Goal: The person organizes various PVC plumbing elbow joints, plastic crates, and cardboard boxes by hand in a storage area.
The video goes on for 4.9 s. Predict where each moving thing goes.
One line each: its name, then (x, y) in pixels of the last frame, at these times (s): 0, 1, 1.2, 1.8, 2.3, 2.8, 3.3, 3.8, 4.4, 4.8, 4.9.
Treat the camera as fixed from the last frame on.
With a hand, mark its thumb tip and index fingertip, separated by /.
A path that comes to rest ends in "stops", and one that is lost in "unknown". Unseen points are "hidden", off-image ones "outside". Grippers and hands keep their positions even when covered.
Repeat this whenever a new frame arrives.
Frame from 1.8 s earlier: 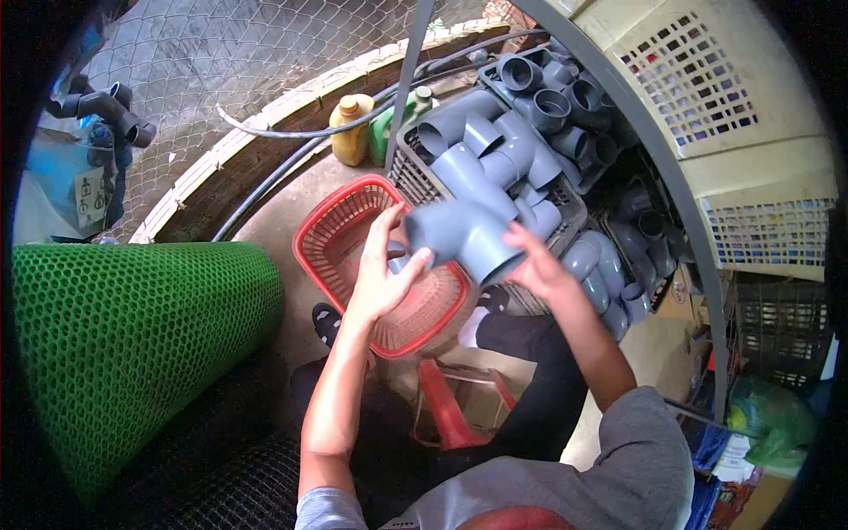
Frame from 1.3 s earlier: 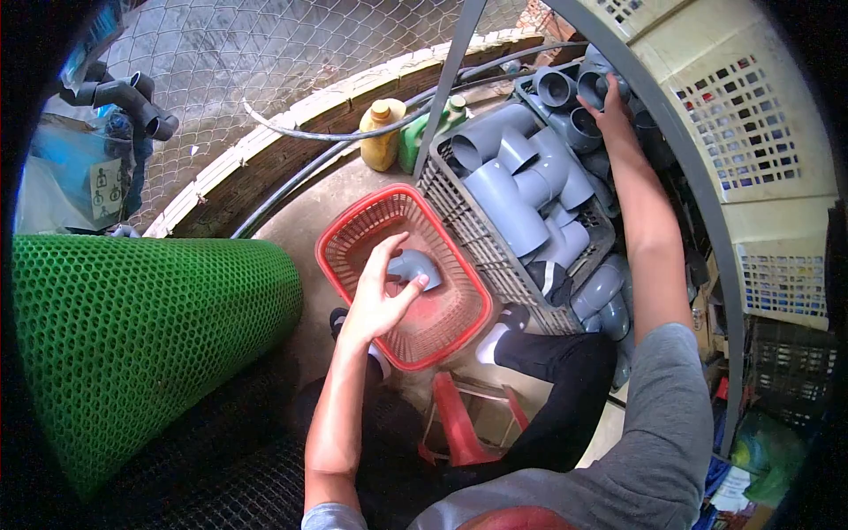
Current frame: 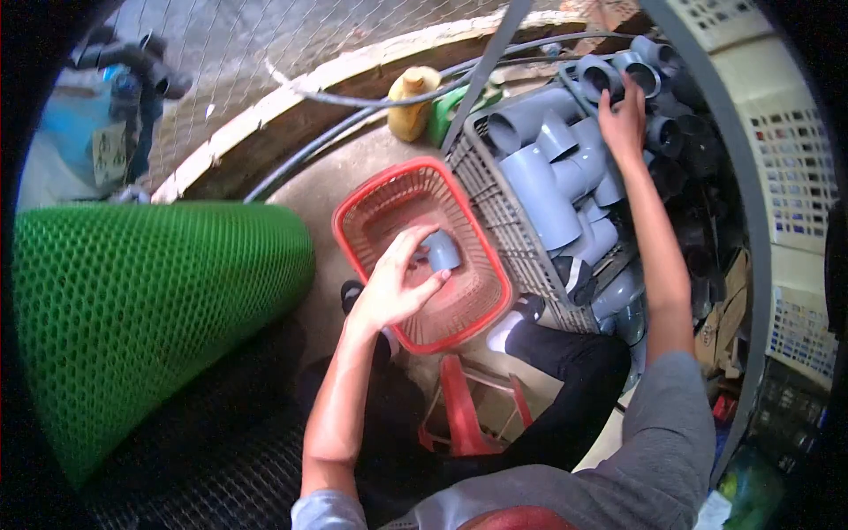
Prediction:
gray PVC elbow joint: (441, 250) (464, 269) (594, 273) (663, 182) (665, 195) (662, 202) stops
black cloth with white stripe: (574, 278) (574, 278) (574, 278) (574, 278) (574, 278) (574, 278) (546, 342) (540, 430) (542, 370) (520, 376) (503, 390)
left hand: (445, 275)/(435, 228) (395, 253)/(395, 227) (410, 263)/(410, 234) (449, 278)/(447, 241) (451, 284)/(450, 247) (444, 283)/(443, 247) (499, 365)/(493, 321) (528, 463)/(525, 431) (552, 398)/(552, 363) (456, 377)/(469, 361) (457, 386)/(478, 372)
right hand: (605, 96)/(621, 74) (494, 293)/(499, 292) (629, 295)/(630, 286) (665, 183)/(664, 172) (659, 208)/(692, 193) (597, 269)/(607, 251) (576, 365)/(570, 349) (561, 459)/(557, 442) (552, 370)/(559, 340) (545, 380)/(542, 367) (527, 395)/(526, 380)

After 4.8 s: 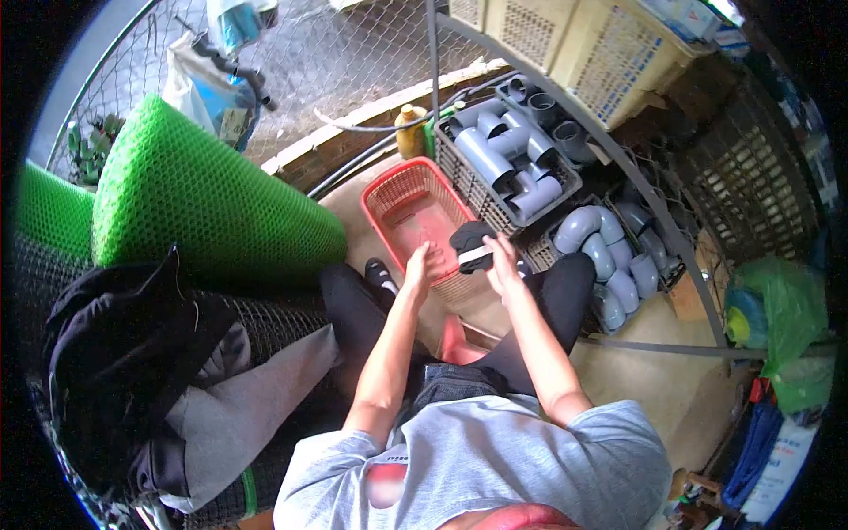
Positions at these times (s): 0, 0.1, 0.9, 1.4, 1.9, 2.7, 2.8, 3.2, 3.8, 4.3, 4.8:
black cloth with white stripe: (473, 248) (460, 254) (394, 272) (378, 215) (452, 242) (460, 250) (457, 244) (430, 235) (476, 257) (476, 262) (475, 290)
small blue and white box: hidden hidden outside (553, 126) (489, 263) (479, 223) (474, 217) (482, 225) (483, 219) (498, 282) (492, 281)
left hand: (424, 240)/(437, 242) (423, 242)/(442, 246) (392, 271)/(387, 253) (372, 222)/(354, 199) (462, 269)/(458, 227) (477, 293)/(474, 241) (473, 276)/(461, 222) (429, 229)/(424, 213) (470, 271)/(471, 254) (486, 290)/(494, 265) (492, 319)/(496, 298)
right hand: (486, 238)/(484, 233) (472, 244)/(471, 237) (673, 11)/outside (576, 152)/(579, 119) (530, 234)/(483, 222) (514, 218)/(481, 189) (505, 215)/(479, 183) (505, 214)/(495, 193) (505, 219)/(481, 217) (519, 252)/(489, 243) (512, 268)/(484, 270)

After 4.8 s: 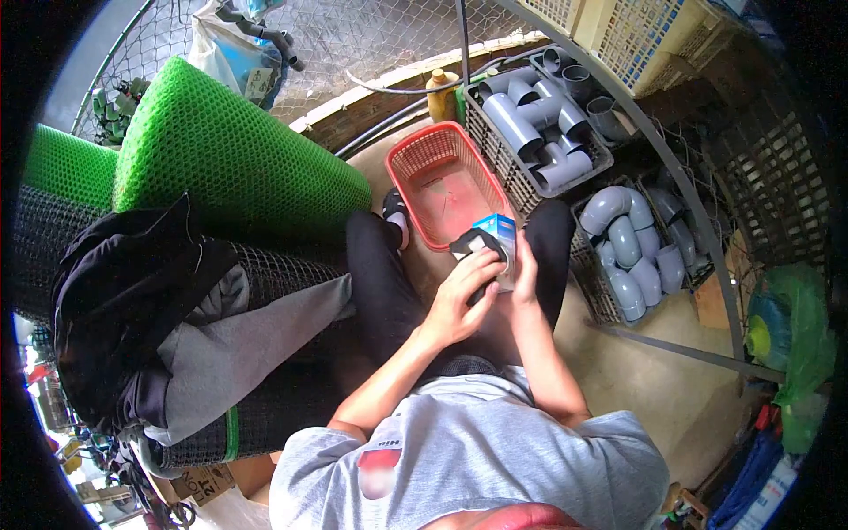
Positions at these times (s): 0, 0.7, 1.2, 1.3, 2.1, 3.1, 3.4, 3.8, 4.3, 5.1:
black cloth with white stripe: (477, 252) (448, 200) (469, 191) (484, 212) (422, 204) (459, 210) (441, 222) (442, 215) (464, 210) (465, 244)
small blue and white box: (498, 245) (476, 227) (504, 218) (516, 220) (475, 222) (488, 236) (481, 237) (489, 235) (507, 201) (523, 218)
left hand: (491, 284)/(498, 261) (463, 230)/(468, 211) (484, 217)/(488, 196) (490, 247)/(502, 227) (423, 220)/(431, 203) (461, 248)/(477, 224) (442, 249)/(456, 229) (439, 243)/(455, 217) (483, 255)/(476, 205) (449, 255)/(460, 230)
right hand: (522, 234)/(491, 233) (499, 203)/(492, 176) (509, 209)/(490, 193) (522, 213)/(493, 199) (467, 236)/(480, 209) (464, 248)/(480, 214) (464, 251)/(476, 217) (485, 228)/(493, 206) (526, 189)/(502, 178) (549, 210)/(518, 191)

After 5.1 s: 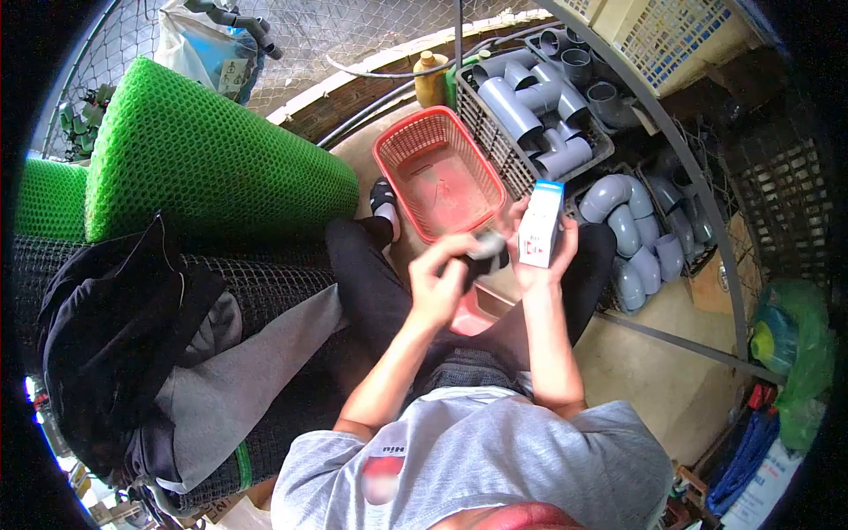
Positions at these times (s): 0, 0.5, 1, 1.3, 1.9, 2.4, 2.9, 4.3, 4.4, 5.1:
black cloth with white stripe: (480, 254) (504, 235) (497, 235) (489, 219) (435, 232) (432, 216) (435, 218) (575, 225) (587, 227) (634, 260)
small blue and white box: (541, 224) (513, 223) (507, 219) (487, 208) (457, 219) (469, 202) (466, 197) (482, 206) stops
left hand: (462, 266)/(474, 240) (516, 284)/(535, 250) (507, 265)/(518, 244) (493, 239)/(501, 222) (431, 218)/(433, 215) (431, 214)/(433, 211) (434, 216)/(436, 212) (705, 36)/(696, 15) unknown
right hand: (568, 215)/(535, 193) (529, 228)/(501, 213) (537, 229)/(501, 224) (522, 218)/(482, 208) (456, 212)/(455, 217) (464, 210)/(476, 201) (476, 204)/(477, 204) (587, 231)/(587, 202) (594, 238)/(602, 207) (670, 261)/(656, 215)

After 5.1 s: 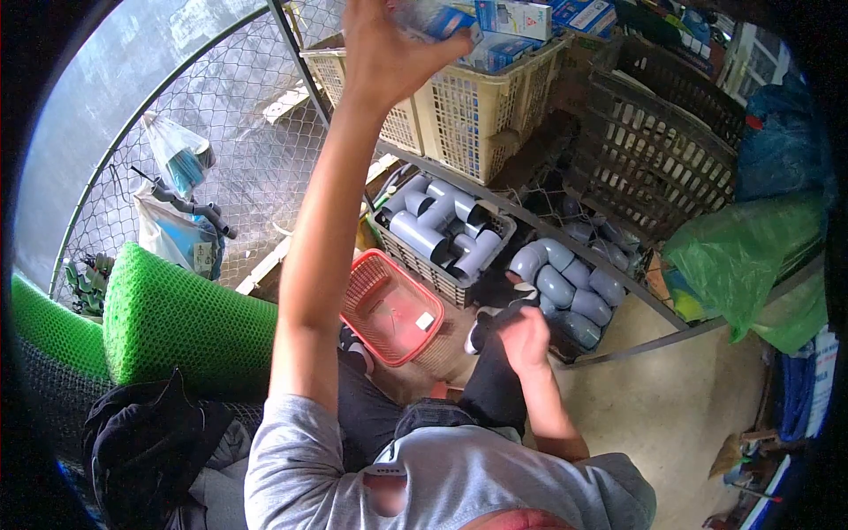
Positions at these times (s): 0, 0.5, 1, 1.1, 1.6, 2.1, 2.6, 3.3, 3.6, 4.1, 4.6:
black cloth with white stripe: (498, 319) (414, 306) (357, 317) (343, 330) (324, 326) (341, 324) (362, 305) (366, 315) (361, 295) (358, 303) (377, 333)
small blue and white box: (432, 20) (383, 305) (348, 328) (339, 325) (320, 325) (318, 315) (344, 320) (342, 320) (345, 321) (344, 324) (366, 353)
left hand: (472, 49)/outside (389, 313)/(344, 256) (340, 323)/(331, 287) (326, 322)/(336, 296) (300, 326)/(300, 293) (309, 320)/(282, 299) (351, 333)/(319, 308) (359, 341)/(311, 311) (352, 342)/(318, 313) (352, 346)/(335, 317) (373, 378)/(348, 322)
right hand: (526, 305)/(509, 276) (412, 306)/(414, 274) (364, 348)/(358, 313) (354, 365)/(341, 331) (338, 364)/(315, 338) (347, 346)/(339, 309) (360, 318)/(357, 284) (362, 315)/(360, 283) (347, 344)/(347, 291) (352, 338)/(346, 299) (377, 361)/(363, 329)

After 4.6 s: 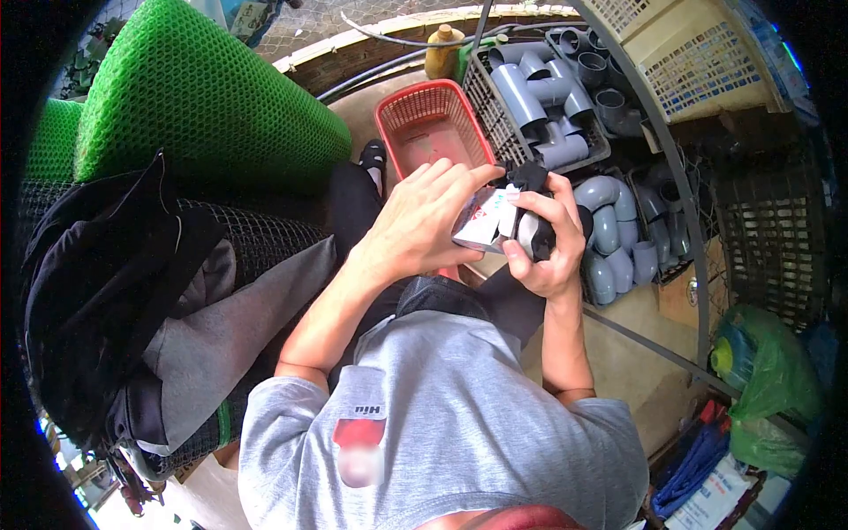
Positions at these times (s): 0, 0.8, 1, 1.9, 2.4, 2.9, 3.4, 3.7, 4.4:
black cloth with white stripe: (533, 209) (540, 220) (539, 217) (522, 212) (519, 215) (524, 218) (507, 200) (498, 187) (497, 177)
small blue and white box: (486, 219) (493, 225) (495, 224) (490, 213) (488, 223) (492, 212) (480, 212) (470, 201) (459, 194)
left hand: (473, 253)/(493, 169) (475, 264)/(497, 179) (476, 264)/(498, 182) (466, 238)/(490, 179) (472, 253)/(493, 184) (475, 236)/(497, 178) (499, 233)/(485, 153) (470, 222)/(471, 147) (447, 159)/(438, 123)
right hand: (506, 242)/(519, 194) (521, 268)/(525, 215) (516, 264)/(522, 211) (506, 222)/(506, 182) (508, 203)/(498, 185) (505, 214)/(504, 183) (521, 218)/(512, 178) (490, 217)/(493, 171) (499, 201)/(492, 163)

